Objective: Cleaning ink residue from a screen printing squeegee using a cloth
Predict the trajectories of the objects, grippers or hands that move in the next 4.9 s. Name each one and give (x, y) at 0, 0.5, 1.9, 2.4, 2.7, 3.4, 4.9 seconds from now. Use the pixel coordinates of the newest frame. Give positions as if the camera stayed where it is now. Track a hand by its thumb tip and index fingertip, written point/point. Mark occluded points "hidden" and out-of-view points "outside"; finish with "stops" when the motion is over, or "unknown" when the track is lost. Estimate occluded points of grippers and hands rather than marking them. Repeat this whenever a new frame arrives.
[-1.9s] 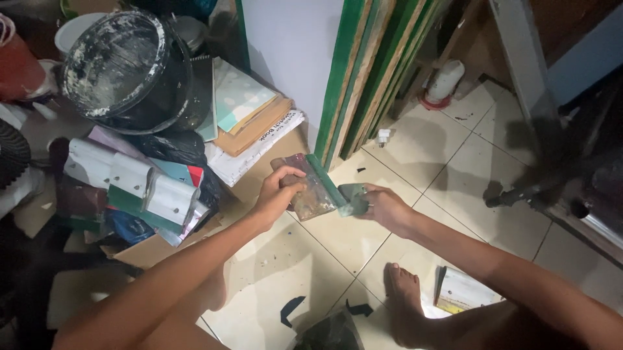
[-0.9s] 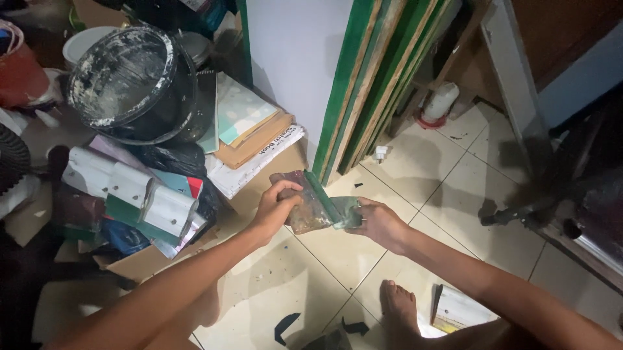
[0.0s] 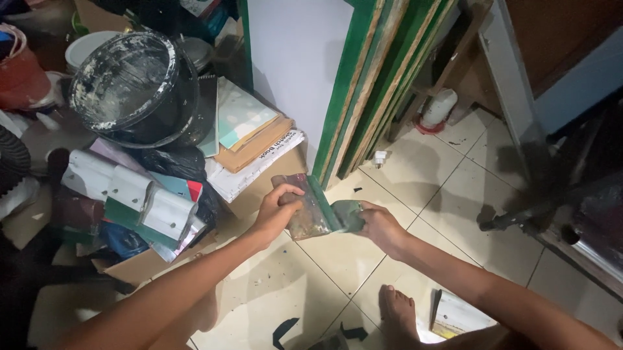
wooden squeegee with green blade: (309, 206) (323, 204) (321, 202) (323, 202) (314, 197) (318, 199) (319, 191)
small green-stained cloth: (348, 215) (355, 206) (354, 192) (359, 201) (351, 211) (358, 213) (363, 194)
left hand: (298, 206)/(301, 195) (313, 225)/(325, 214) (302, 223)/(321, 220) (312, 217)/(328, 204) (311, 205)/(317, 184) (294, 212)/(306, 176) (315, 183)/(303, 179)
right hand: (357, 215)/(341, 202) (366, 210)/(350, 194) (365, 201)/(351, 189) (369, 204)/(355, 190) (359, 213)/(343, 199) (364, 210)/(346, 197) (370, 196)/(360, 173)

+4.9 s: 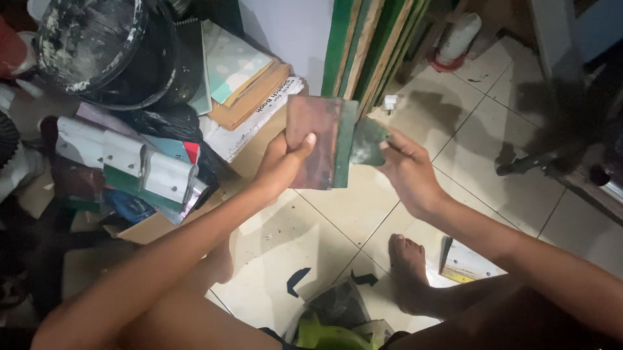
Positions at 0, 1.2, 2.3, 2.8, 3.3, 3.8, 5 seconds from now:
wooden squeegee with green blade: (320, 142) (302, 151) (319, 161) (321, 162) (323, 162) (328, 164) (322, 156)
small green-stained cloth: (369, 143) (351, 159) (361, 159) (367, 156) (367, 157) (373, 152) (368, 161)
left hand: (315, 133)/(302, 130) (301, 137)/(289, 155) (320, 146)/(306, 157) (326, 149)/(308, 153) (329, 151)/(310, 154) (326, 155)/(314, 157) (316, 170)/(308, 156)
right hand: (378, 145)/(366, 119) (364, 156)/(344, 136) (360, 165)/(355, 145) (365, 168)/(359, 145) (358, 169)/(355, 152) (364, 168)/(369, 139) (370, 159)/(355, 142)

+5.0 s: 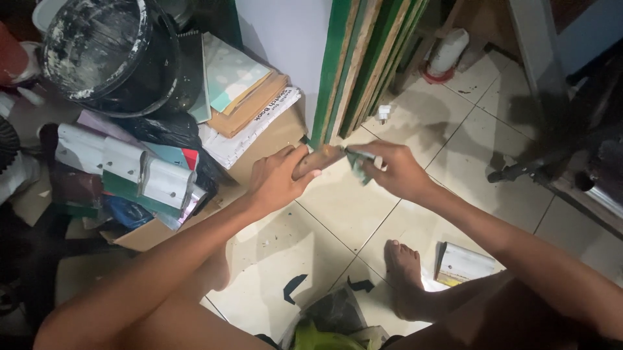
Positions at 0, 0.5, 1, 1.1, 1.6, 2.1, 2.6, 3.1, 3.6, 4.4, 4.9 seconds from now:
small green-stained cloth: (362, 165) (364, 169) (365, 172) (372, 167) (375, 164) (363, 168) (354, 161) (354, 160) (360, 160) (365, 154) (356, 153)
left hand: (312, 174)/(305, 161) (302, 173)/(315, 165) (305, 169)/(318, 162) (305, 170)/(314, 165) (305, 173)/(319, 159) (307, 175)/(318, 161) (314, 176)/(317, 162) (311, 171)/(311, 156) (310, 172)/(310, 153) (307, 172)/(314, 158) (311, 165)/(307, 145)
right hand: (364, 164)/(349, 147) (365, 171)/(356, 154) (364, 166)/(360, 155) (369, 160)/(364, 151) (378, 155)/(369, 149) (365, 168)/(358, 149) (359, 167)/(351, 159) (358, 164)/(348, 159) (366, 164)/(354, 154) (369, 159)/(359, 148) (367, 161)/(355, 141)

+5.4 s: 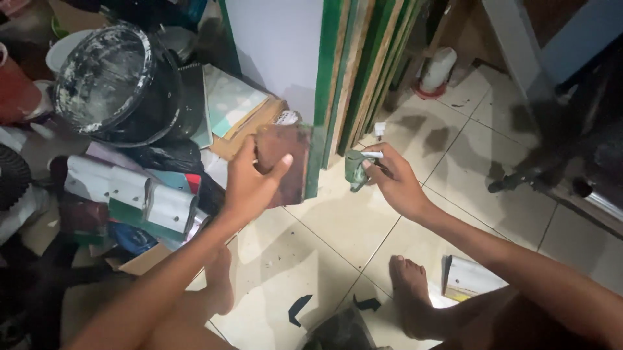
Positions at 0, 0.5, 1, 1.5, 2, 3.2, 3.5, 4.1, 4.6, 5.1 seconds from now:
wooden squeegee with green blade: (287, 163) (275, 160) (282, 158) (286, 172) (288, 175) (310, 176) (312, 177) (305, 169) (308, 172) (310, 175)
small green-stained cloth: (359, 167) (345, 171) (341, 178) (335, 183) (337, 188) (364, 161) (347, 172) (358, 168) (344, 173) (348, 177)
left hand: (284, 161)/(270, 147) (257, 145)/(250, 153) (271, 138)/(262, 155) (277, 157)/(260, 170) (287, 158)/(264, 162) (305, 178)/(302, 159) (308, 183)/(308, 165) (299, 172)/(293, 150) (299, 180)/(303, 164) (303, 182)/(306, 165)
right hand: (364, 164)/(358, 156) (357, 169)/(351, 157) (349, 184)/(355, 180) (342, 189)/(341, 199) (339, 190)/(348, 199) (365, 157)/(355, 145) (358, 176)/(341, 167) (365, 166)/(359, 152) (356, 180)/(338, 175) (351, 184)/(337, 174)

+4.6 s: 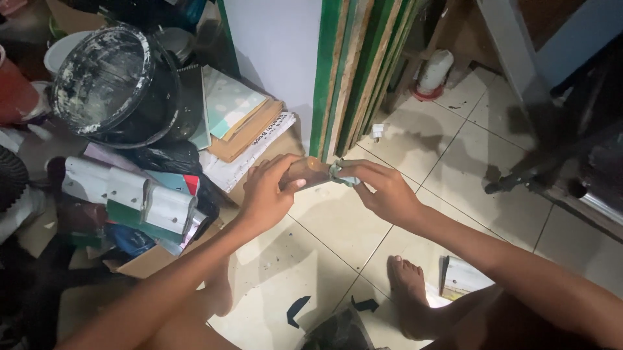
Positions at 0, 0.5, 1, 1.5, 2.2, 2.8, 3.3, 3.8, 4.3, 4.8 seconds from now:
wooden squeegee with green blade: (308, 173) (310, 176) (314, 180) (313, 182) stops
small green-stained cloth: (344, 174) (347, 178) (359, 179) stops
left hand: (299, 181)/(303, 165) (303, 184)/(305, 166) (306, 186)/(307, 168) (306, 189)/(309, 171) (306, 189)/(309, 173) (308, 191)/(310, 173) (308, 190)/(310, 172) (310, 193)/(313, 174) stops
right hand: (355, 181)/(338, 176) (350, 185)/(337, 175) (355, 181)/(340, 173) (358, 183)/(347, 169) (353, 192)/(346, 178) (356, 195)/(353, 183) (352, 190)/(346, 177) (350, 189)/(343, 179) stops

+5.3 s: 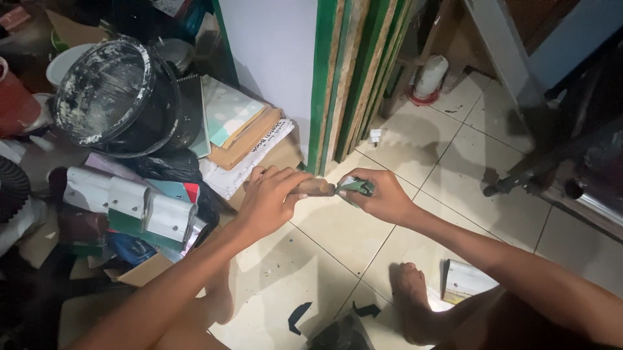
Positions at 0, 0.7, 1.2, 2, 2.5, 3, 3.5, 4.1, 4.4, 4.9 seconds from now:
wooden squeegee with green blade: (312, 188) (308, 178) (295, 171) (283, 164) (298, 171) (315, 179) stops
small green-stained cloth: (354, 187) (351, 208) (349, 210) (354, 210) (363, 182) (352, 178) (346, 180) stops
left hand: (302, 194)/(311, 181) (298, 186)/(300, 169) (288, 180)/(286, 160) (280, 165)/(268, 147) (291, 176)/(288, 162) (305, 186)/(310, 170) (299, 189)/(305, 172) stops
right hand: (345, 195)/(338, 186) (354, 211)/(342, 204) (357, 213)/(344, 207) (362, 210)/(348, 211) (360, 190)/(355, 175) (348, 182)/(338, 171) stops

